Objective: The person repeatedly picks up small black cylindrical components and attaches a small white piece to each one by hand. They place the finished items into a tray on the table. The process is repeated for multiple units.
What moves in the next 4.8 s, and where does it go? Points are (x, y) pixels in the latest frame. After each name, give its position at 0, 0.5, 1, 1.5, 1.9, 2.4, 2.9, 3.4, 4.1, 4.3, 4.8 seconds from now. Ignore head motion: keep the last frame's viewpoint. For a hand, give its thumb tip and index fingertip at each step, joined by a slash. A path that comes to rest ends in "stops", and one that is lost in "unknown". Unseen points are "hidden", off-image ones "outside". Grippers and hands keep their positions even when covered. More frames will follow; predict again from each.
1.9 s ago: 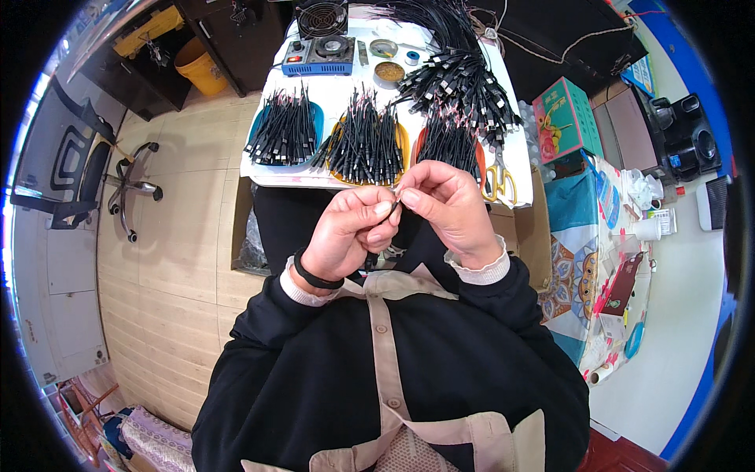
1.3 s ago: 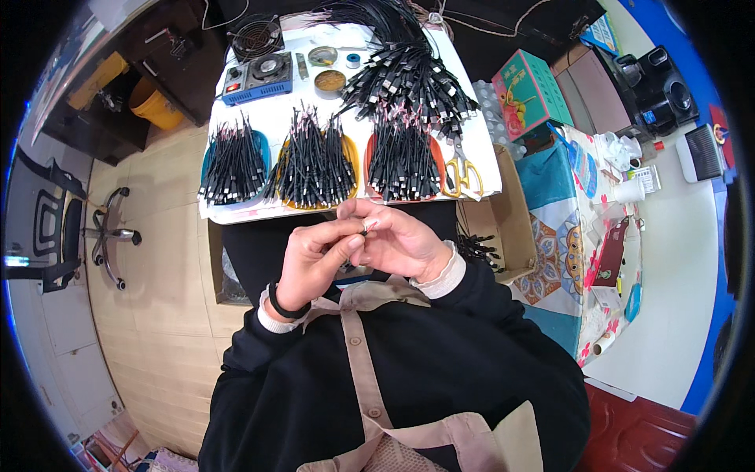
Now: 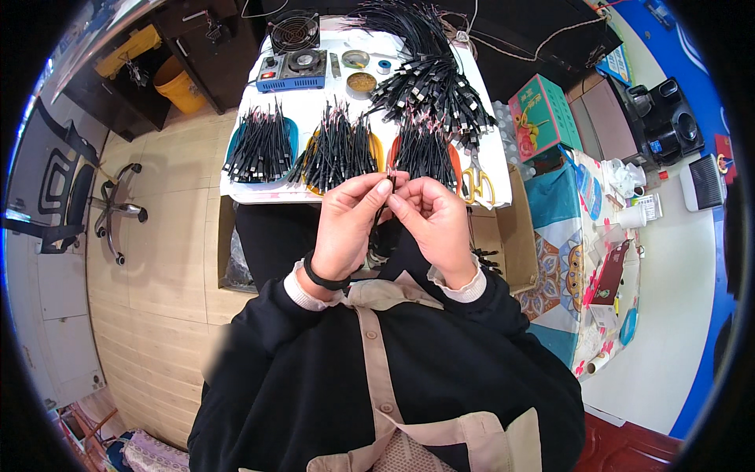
bunch of short black cables: (385, 198) (392, 190) (400, 202) (383, 194) (369, 200) (371, 179) (320, 198) (287, 210) (327, 232) (347, 234) (375, 227)
long black USB cable: hidden hidden hidden (461, 79) (459, 85) (454, 118) (330, 266) (343, 257) (380, 231) (381, 238) (378, 229)
left hand: (385, 184)/(397, 174) (389, 192)/(398, 186) (391, 204)/(402, 209) (380, 197)/(389, 205) (365, 204)/(376, 209) (369, 165)/(384, 165) (300, 143)/(318, 145) (285, 204)/(294, 200) (332, 233)/(341, 233) (347, 239)/(359, 227) (370, 233)/(389, 229)
right hand: (390, 199)/(395, 199) (407, 185)/(405, 181) (407, 189)/(401, 190) (462, 74)/(461, 80) (456, 80)/(469, 80) (447, 90)/(455, 99) (375, 289)/(380, 284) (378, 309)/(392, 296) (370, 244)/(363, 242) (366, 264)/(369, 263) (371, 259)/(370, 253)

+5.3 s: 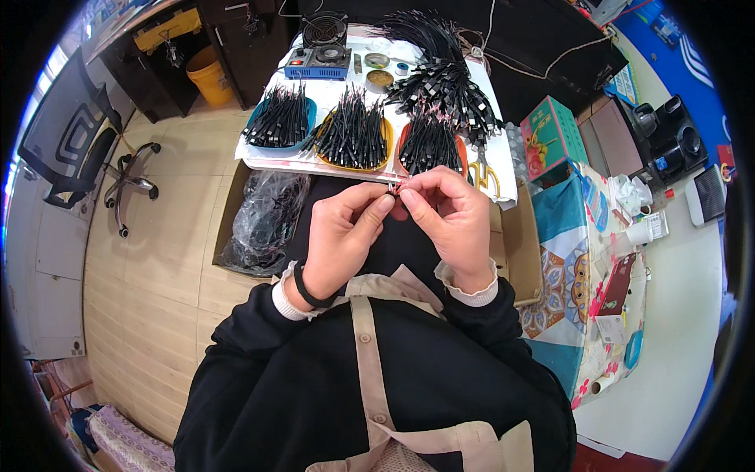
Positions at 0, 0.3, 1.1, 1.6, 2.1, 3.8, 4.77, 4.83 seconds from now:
bunch of short black cables: (392, 195) (391, 199) (396, 224) (392, 226) (391, 224) (394, 237) (372, 247) (374, 249)
long black USB cable: (393, 196) (392, 200) (396, 224) (392, 226) (391, 224) (394, 237) (372, 247) (374, 249)
left hand: (390, 200)/(399, 195) (385, 204)/(398, 206) (391, 227)/(400, 234) (386, 226)/(398, 230) (389, 227)/(394, 235) (385, 244)/(386, 234) (365, 246)/(374, 245) (365, 249)/(375, 248)
right hand: (405, 195)/(404, 191) (408, 202)/(406, 195) (411, 213)/(400, 210) (395, 215)/(393, 192) (393, 211)/(405, 225) (406, 238)/(411, 233) (418, 241)/(421, 220) (411, 249)/(412, 221)

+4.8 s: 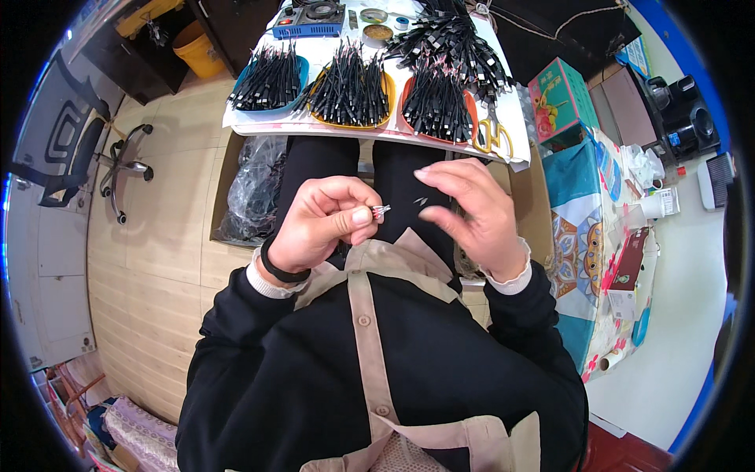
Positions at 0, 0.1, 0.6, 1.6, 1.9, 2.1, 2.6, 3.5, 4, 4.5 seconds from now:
bunch of short black cables: (375, 214) (377, 216) (395, 226) (395, 195) (396, 161) (397, 138) outside (376, 30) (301, 13) (305, 18)
long black USB cable: (375, 214) (377, 216) (395, 226) (395, 195) (396, 161) (397, 138) outside (376, 30) (301, 13) (305, 18)
left hand: (367, 212)/(378, 211) (368, 216)/(378, 214) (380, 225)/(388, 220) (386, 191)/(401, 192) (388, 162)/(398, 162) (390, 139)/(400, 141) outside (373, 30)/(373, 28) (300, 12)/(298, 11) (303, 18)/(301, 19)
right hand: (427, 205)/(431, 181) (419, 214)/(421, 183) (402, 221)/(402, 217) (406, 199)/(412, 180) (407, 157)/(410, 152) (407, 143)/(413, 134) (416, 123)/(407, 119) (399, 160)/(395, 159) (394, 168)/(388, 165) (394, 165)/(390, 163)

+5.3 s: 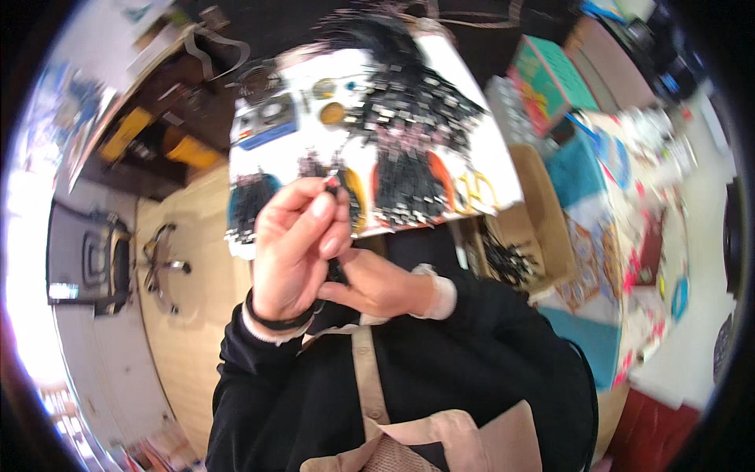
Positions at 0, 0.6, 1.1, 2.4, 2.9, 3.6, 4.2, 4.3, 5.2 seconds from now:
bunch of short black cables: (334, 230) (571, 175) hidden hidden hidden hidden hidden hidden hidden
long black USB cable: (334, 230) (571, 175) hidden hidden hidden hidden hidden hidden hidden
bunch of short black cables: hidden hidden hidden (275, 253) (314, 252) (330, 258) (331, 258) (332, 259) (364, 257)
left hand: (312, 198)/(324, 178) (286, 245)/(290, 237) (266, 183)/(259, 187) (264, 226)/(272, 220) (294, 234)/(302, 227) (330, 263)/(331, 253) (330, 265)/(332, 257) (333, 265)/(334, 257) (369, 273)/(372, 271)
right hand: (323, 284)/(318, 253) (557, 188)/(551, 205) (526, 206)/(527, 202) (327, 191)/(340, 196) (334, 280)/(344, 275) (338, 249)/(336, 241) (343, 242)/(341, 237) (339, 251)/(339, 244) (376, 276)/(386, 268)

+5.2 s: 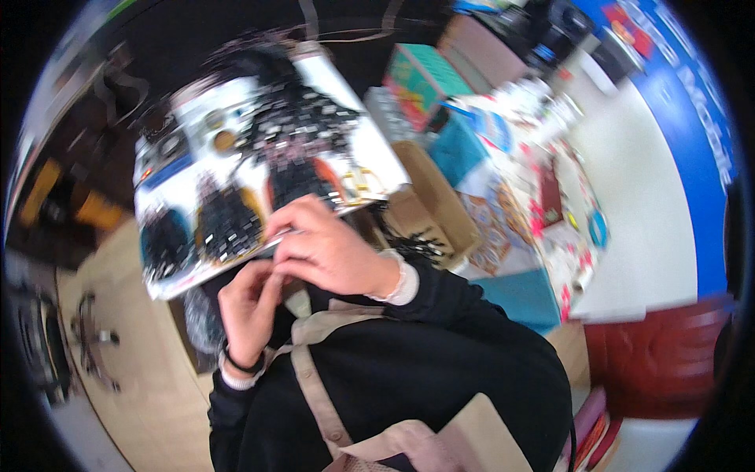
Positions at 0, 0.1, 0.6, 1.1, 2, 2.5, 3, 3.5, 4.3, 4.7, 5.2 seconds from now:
bunch of short black cables: (271, 257) (296, 271) (300, 249) (259, 252) (268, 249) (261, 274) (283, 293) (298, 315) (308, 305) (279, 284) (284, 281)
left hand: (280, 274)/(283, 273) (293, 274)/(295, 273) (299, 258)/(302, 254) (245, 247)/(249, 236) (150, 195)/(148, 197) (240, 266)/(242, 261) (285, 297)/(286, 294) (294, 316)/(300, 310) (305, 315)/(311, 303) (282, 291)/(288, 283) (284, 288)/(290, 281)
right hand: (286, 269)/(293, 259) (332, 242)/(341, 236) (571, 193)/(578, 199) (264, 266)/(267, 264) (273, 269)/(279, 268) (271, 290)/(277, 284) (299, 286)/(296, 282) (306, 314)/(311, 311) (310, 296)/(303, 296) (316, 170)/(322, 170) (307, 139)/(310, 141)

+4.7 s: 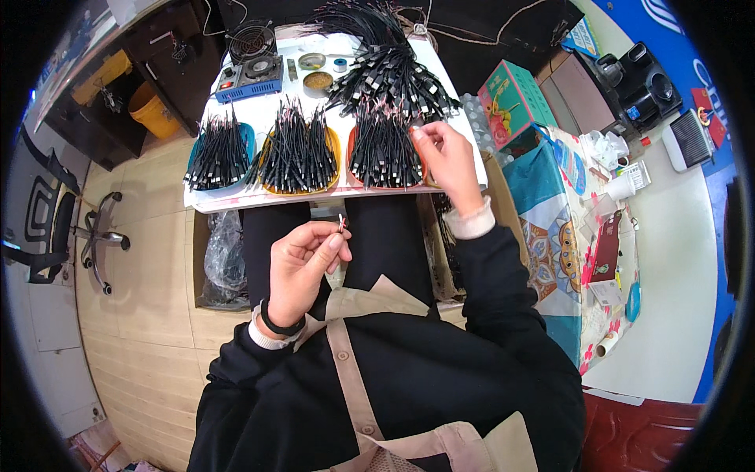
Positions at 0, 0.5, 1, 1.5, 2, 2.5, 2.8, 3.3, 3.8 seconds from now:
bunch of short black cables: (340, 231) (344, 231) (323, 234) (338, 227) (351, 235) (342, 225) (333, 218) (346, 174) (355, 236)
short black cable: hidden (408, 117) (352, 217) (342, 227) (351, 235) (342, 225) (333, 218) (346, 174) (355, 236)
long black USB cable: hidden hidden hidden hidden hidden hidden (427, 90) (340, 262) (369, 204)
left hand: (340, 239)/(349, 234) (342, 238)/(350, 234) (320, 218)/(331, 206) (336, 228)/(344, 215) (343, 235)/(357, 236) (341, 232)/(351, 237) (331, 223)/(344, 230) (349, 137)/(365, 145) (348, 237)/(362, 233)
right hand: (411, 137)/(415, 141) (408, 106)/(410, 110) (359, 213)/(352, 212) (352, 233)/(349, 224) (360, 220)/(354, 220) (398, 124)/(397, 127) (428, 92)/(434, 97) (351, 294)/(360, 287) (378, 191)/(375, 187)

